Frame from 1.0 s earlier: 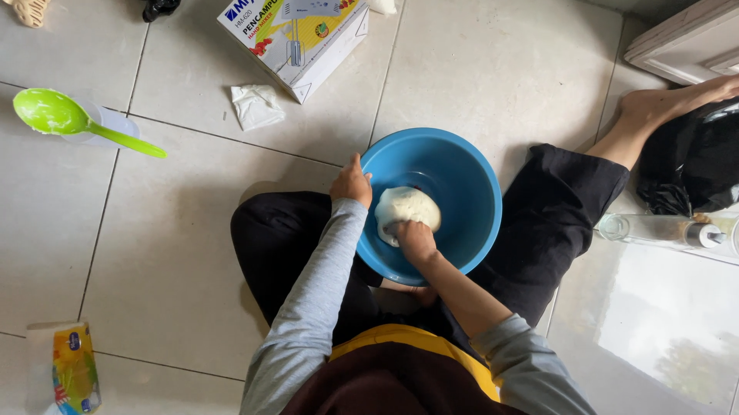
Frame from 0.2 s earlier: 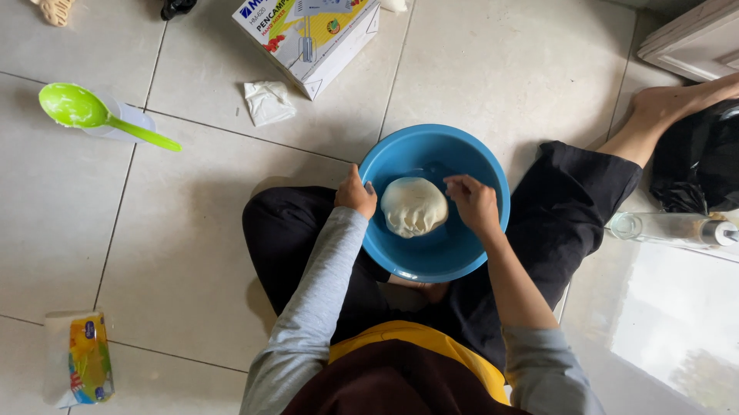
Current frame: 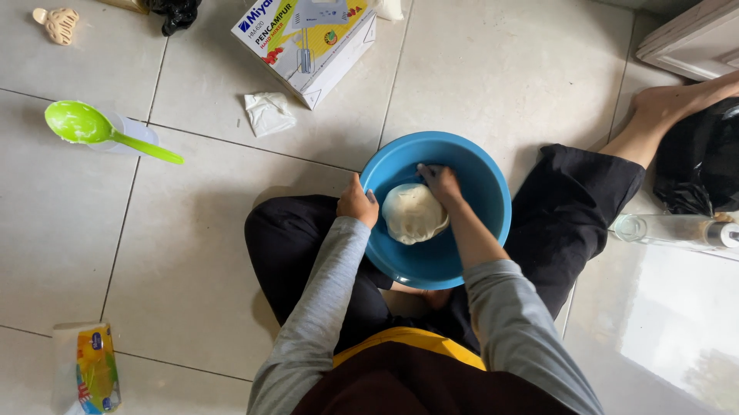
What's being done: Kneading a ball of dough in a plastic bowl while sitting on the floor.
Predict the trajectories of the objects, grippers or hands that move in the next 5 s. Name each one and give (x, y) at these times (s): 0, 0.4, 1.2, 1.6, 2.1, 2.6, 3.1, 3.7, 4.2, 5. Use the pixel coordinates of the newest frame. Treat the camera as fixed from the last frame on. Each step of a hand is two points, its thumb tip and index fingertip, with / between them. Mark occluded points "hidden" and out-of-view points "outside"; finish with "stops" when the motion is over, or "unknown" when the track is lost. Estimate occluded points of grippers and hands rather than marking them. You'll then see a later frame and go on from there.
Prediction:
white dough ball: (415, 213) (404, 234) (405, 218) (417, 236) (425, 195) (417, 208) (412, 209) (416, 209) (444, 238) (426, 219)
right hand: (419, 164)/(419, 174) (380, 238)/(379, 218) (390, 203)/(397, 190) (422, 212)/(424, 209) (449, 196)/(444, 197) (418, 231)/(421, 219) (420, 260)/(411, 242) (386, 184)/(401, 185) (432, 239)/(453, 234) (391, 208)/(400, 203)

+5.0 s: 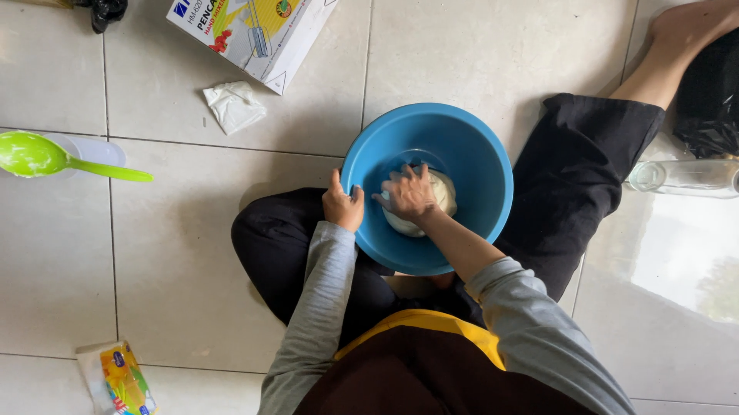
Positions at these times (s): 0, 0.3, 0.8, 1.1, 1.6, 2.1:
white dough ball: (419, 202) (423, 202) (422, 187) (410, 208) (418, 221) (416, 228)
right hand: (380, 194)/(389, 188) (395, 173)/(402, 178) (448, 159)/(438, 166) (406, 226)/(397, 213) (424, 223)/(424, 210) (406, 194)/(421, 202)

